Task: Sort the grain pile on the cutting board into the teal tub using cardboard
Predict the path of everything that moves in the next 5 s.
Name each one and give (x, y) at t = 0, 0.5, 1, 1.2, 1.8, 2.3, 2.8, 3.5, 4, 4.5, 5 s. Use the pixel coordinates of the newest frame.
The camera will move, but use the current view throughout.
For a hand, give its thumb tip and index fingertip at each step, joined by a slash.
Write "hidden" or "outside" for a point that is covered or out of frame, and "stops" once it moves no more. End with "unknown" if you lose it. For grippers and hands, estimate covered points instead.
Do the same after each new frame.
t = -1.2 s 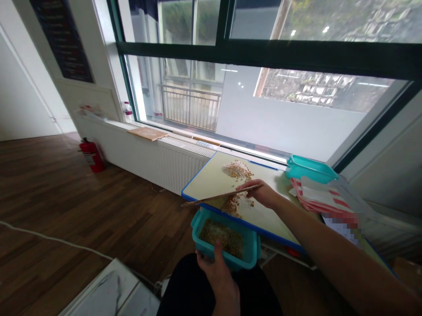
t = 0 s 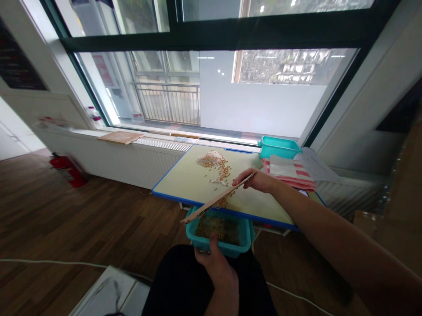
brown cardboard strip: (218, 198) (235, 202) (244, 205) (234, 188) (191, 188) (218, 189) (243, 197) (261, 211) (278, 172) (308, 193) (300, 205)
teal tub with grain: (220, 232) (231, 234) (239, 237) (236, 238) (230, 235) (230, 235) (240, 238) (258, 242) (260, 242) (259, 242) (255, 242)
small pile of grain: (222, 202) (239, 205) (248, 209) (245, 205) (245, 205) (245, 205) (245, 206) (255, 209) (262, 211) stops
left hand: (211, 233)/(199, 236) (223, 235)/(208, 240) (231, 237)/(216, 240) (226, 236)/(213, 240) (217, 233)/(206, 237) (218, 234)/(206, 238) (228, 234)/(214, 237) (248, 235)/(231, 237) (250, 234)/(233, 236) (247, 235)/(232, 236) (244, 236)/(229, 236)
right hand: (243, 186)/(237, 184) (261, 190)/(255, 186) (271, 194)/(265, 188) (261, 183)/(258, 179) (216, 181)/(210, 177) (236, 181)/(231, 178) (265, 188)/(259, 184) (291, 200)/(286, 196) (301, 192)/(298, 188) (311, 215)/(311, 219) (306, 233)/(308, 226)

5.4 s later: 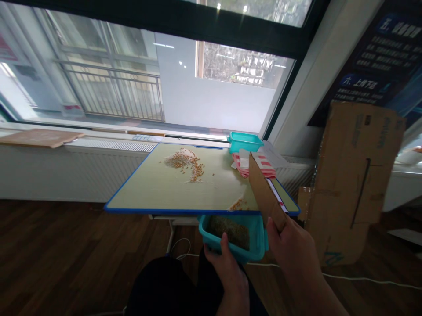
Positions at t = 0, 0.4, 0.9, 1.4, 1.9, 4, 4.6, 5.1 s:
brown cardboard strip: (265, 194) (270, 190) (261, 191) (253, 196) (238, 199) (156, 206) (115, 191) (127, 194)
teal tub with grain: (232, 236) (231, 236) (229, 237) (224, 235) (209, 234) (154, 233) (123, 236) (126, 238)
left hand: (221, 233)/(206, 236) (220, 233)/(205, 236) (218, 234)/(204, 236) (213, 233)/(200, 235) (200, 237)/(188, 240) (145, 237)/(133, 250) (101, 245)/(92, 262) (107, 247)/(92, 266)
right hand: (272, 218)/(271, 214) (277, 213)/(277, 218) (270, 216)/(270, 206) (263, 224)/(261, 217) (243, 222)/(241, 207) (156, 239)/(163, 231) (145, 187)/(136, 183) (158, 191)/(154, 190)

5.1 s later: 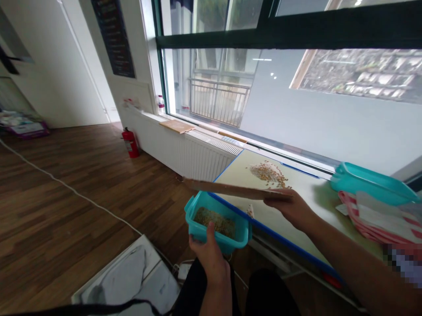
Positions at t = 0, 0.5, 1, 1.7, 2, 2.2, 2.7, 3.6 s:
brown cardboard strip: (236, 190) (268, 203) (271, 213) (260, 216) (274, 231) (278, 232) (296, 250) (317, 259)
teal tub with grain: (218, 223) (240, 241) (237, 235) (236, 235) (233, 235) (232, 234) (231, 238) (232, 240)
left hand: (209, 222)/(193, 228) (232, 242)/(214, 245) (228, 231)/(210, 236) (227, 232)/(210, 236) (223, 232)/(208, 234) (222, 234)/(206, 236) (221, 236)/(205, 238) (222, 238)/(204, 240)
right hand: (265, 202)/(258, 198) (289, 234)/(282, 234) (295, 248)/(291, 256) (300, 243)/(280, 225) (319, 257)/(298, 237) (327, 263)/(304, 242) (358, 296)/(326, 263) outside/(363, 284)

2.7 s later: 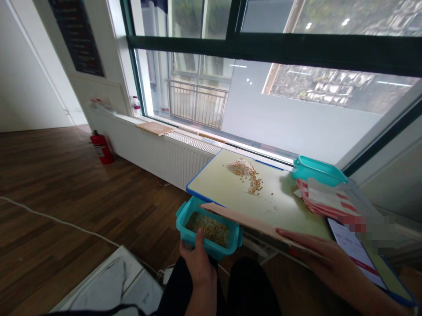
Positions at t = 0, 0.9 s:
brown cardboard strip: (257, 226) (272, 230)
right hand: (296, 250)/(277, 232) (316, 264)/(297, 240)

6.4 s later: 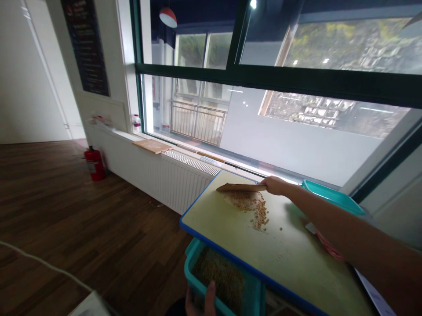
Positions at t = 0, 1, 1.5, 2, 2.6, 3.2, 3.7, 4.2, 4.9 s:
brown cardboard strip: (241, 188) (237, 192) (237, 192) (217, 190) (217, 197) (222, 202) (225, 209) (228, 216) (234, 230)
teal tub with grain: (222, 278) (231, 285) (222, 283) (214, 281) (215, 281) (226, 283) (230, 287) (235, 291) (240, 294)
large pile of mixed grain: (250, 204) (249, 209) (251, 210) (247, 210) (248, 210) (249, 210) (252, 213) (254, 218) (259, 226)
right hand: (268, 188)/(260, 190) (265, 194)/(254, 194) (263, 193)/(254, 194) (248, 190)/(234, 187) (248, 189)/(234, 188) (254, 192)/(240, 191) (260, 198)/(244, 196) (264, 206)/(248, 203) (274, 216)/(256, 214)

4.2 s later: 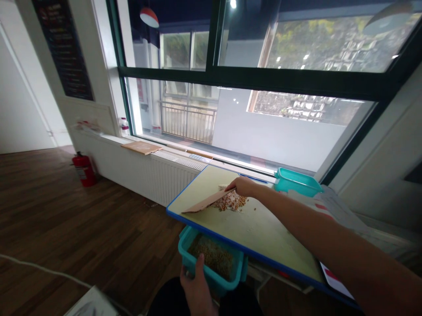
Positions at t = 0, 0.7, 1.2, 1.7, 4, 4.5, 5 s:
brown cardboard strip: (208, 202) (212, 212) (217, 220) (223, 230) (249, 200) (243, 205) (240, 209)
teal tub with grain: (212, 257) (215, 259) (221, 264) hidden hidden (223, 268) hidden
large pile of mixed grain: (230, 201) (233, 207) (236, 214) (241, 226) (241, 220) (239, 224) (238, 225)
left hand: (200, 254)/(190, 255) (206, 257)/(194, 258) (214, 260)/(195, 267) unknown
right hand: (238, 190)/(226, 190) (245, 197)/(231, 197) (252, 203)/(236, 204) (260, 211)/(243, 210) (283, 207)/(279, 208) (273, 213)/(272, 214) (271, 219)/(270, 221)

